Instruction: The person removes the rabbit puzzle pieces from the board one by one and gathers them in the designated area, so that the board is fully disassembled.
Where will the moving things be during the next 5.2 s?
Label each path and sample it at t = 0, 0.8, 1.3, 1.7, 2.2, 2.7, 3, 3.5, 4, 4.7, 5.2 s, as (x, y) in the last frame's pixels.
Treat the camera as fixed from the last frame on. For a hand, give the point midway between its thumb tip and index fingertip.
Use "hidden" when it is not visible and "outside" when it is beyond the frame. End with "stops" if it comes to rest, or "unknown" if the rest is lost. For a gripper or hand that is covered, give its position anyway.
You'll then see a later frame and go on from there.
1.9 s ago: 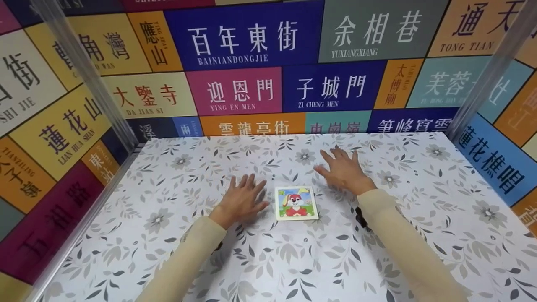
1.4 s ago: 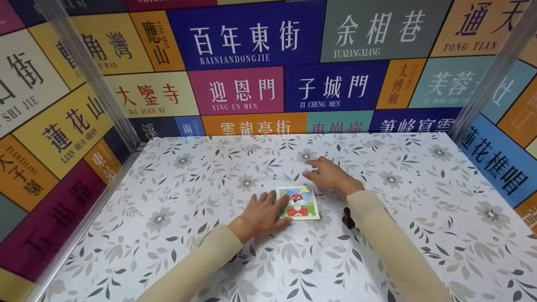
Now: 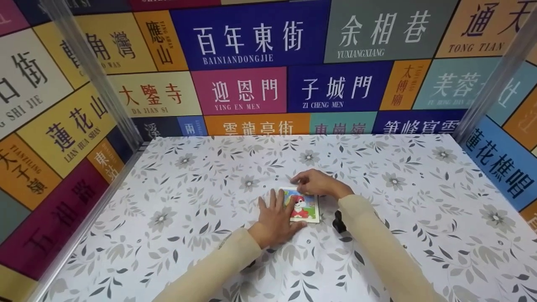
blue and green corner puzzle piece: (287, 195) (287, 195) (287, 195) (287, 195) (285, 194) (286, 194) (286, 194) (290, 191) (294, 185) (337, 186) (338, 187)
right hand: (300, 182) (297, 185) (296, 186) (296, 187) (297, 189) (297, 187) (297, 186) (297, 184) (301, 176) (344, 177) (335, 173)

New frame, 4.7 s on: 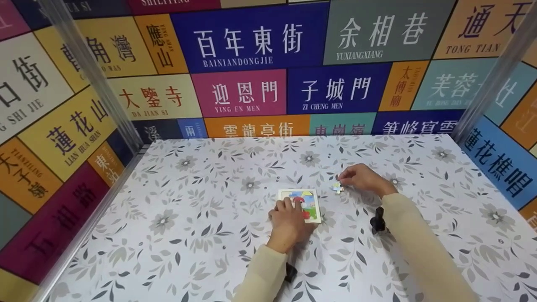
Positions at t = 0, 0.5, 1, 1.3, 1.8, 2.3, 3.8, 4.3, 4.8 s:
left hand: (312, 208) (316, 206) (317, 207) (317, 208) (318, 209) (326, 214) (328, 217) unknown
right hand: (345, 178) (335, 174) (314, 178) (304, 181) (302, 183) (302, 184) (303, 189) stops

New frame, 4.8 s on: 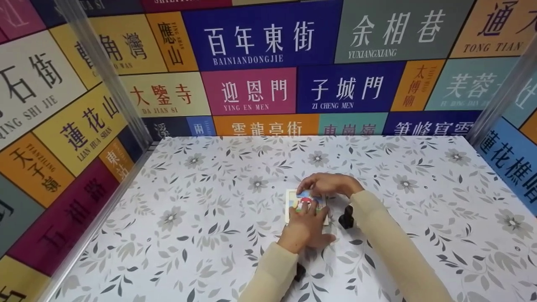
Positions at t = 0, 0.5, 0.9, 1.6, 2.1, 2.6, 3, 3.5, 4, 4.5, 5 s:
blue puzzle piece with red patch: (305, 196) (305, 196) (304, 197) (343, 181) (359, 188) stops
right hand: (310, 190) (310, 190) (309, 189) (350, 173) (368, 181) (360, 176) (330, 183) (319, 192) stops

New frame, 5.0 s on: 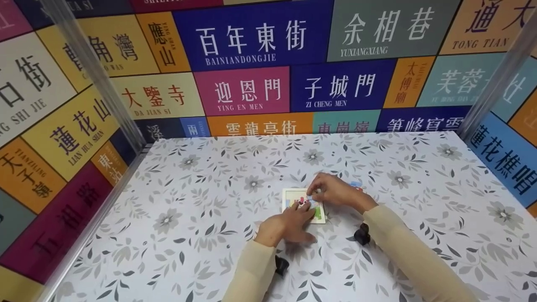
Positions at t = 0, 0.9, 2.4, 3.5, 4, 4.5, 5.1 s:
blue and yellow corner puzzle piece: (313, 195) (361, 174) (367, 185) hidden (372, 186) stops
right hand: (316, 192) (365, 168) (364, 181) (341, 176) (317, 183) (299, 188) (300, 195)

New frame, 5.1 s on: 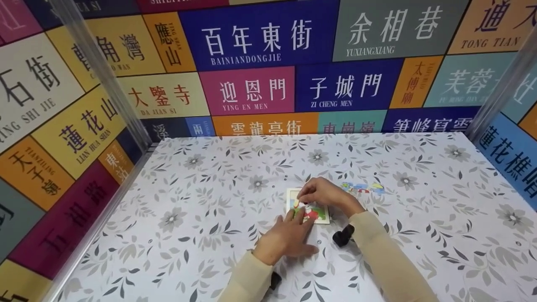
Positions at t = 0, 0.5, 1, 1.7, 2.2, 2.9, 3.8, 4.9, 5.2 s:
blue, yellow and green edge puzzle piece: (296, 203) (297, 202) (310, 188) (350, 199) stops
rabbit face puzzle piece: (307, 206) (307, 206) (307, 206) (307, 206) (307, 206) (307, 206) (308, 204) (308, 202) (323, 189)
right hand: (305, 195) (305, 194) (320, 181) (356, 190) (343, 181) (314, 191) (313, 194) (313, 192) (328, 179)

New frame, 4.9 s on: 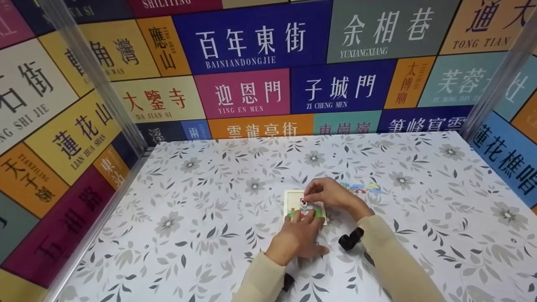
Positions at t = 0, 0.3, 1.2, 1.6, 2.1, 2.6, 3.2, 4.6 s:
rabbit face puzzle piece: (305, 204) (320, 190) (361, 200) stops
pale blue and green edge puzzle piece: (316, 206) (316, 206) (316, 206) (316, 206) (316, 206) (316, 206) (316, 205) (375, 196)
right hand: (310, 193) (325, 181) (367, 190) (365, 187) (335, 184) (326, 200) (323, 200) (374, 184)

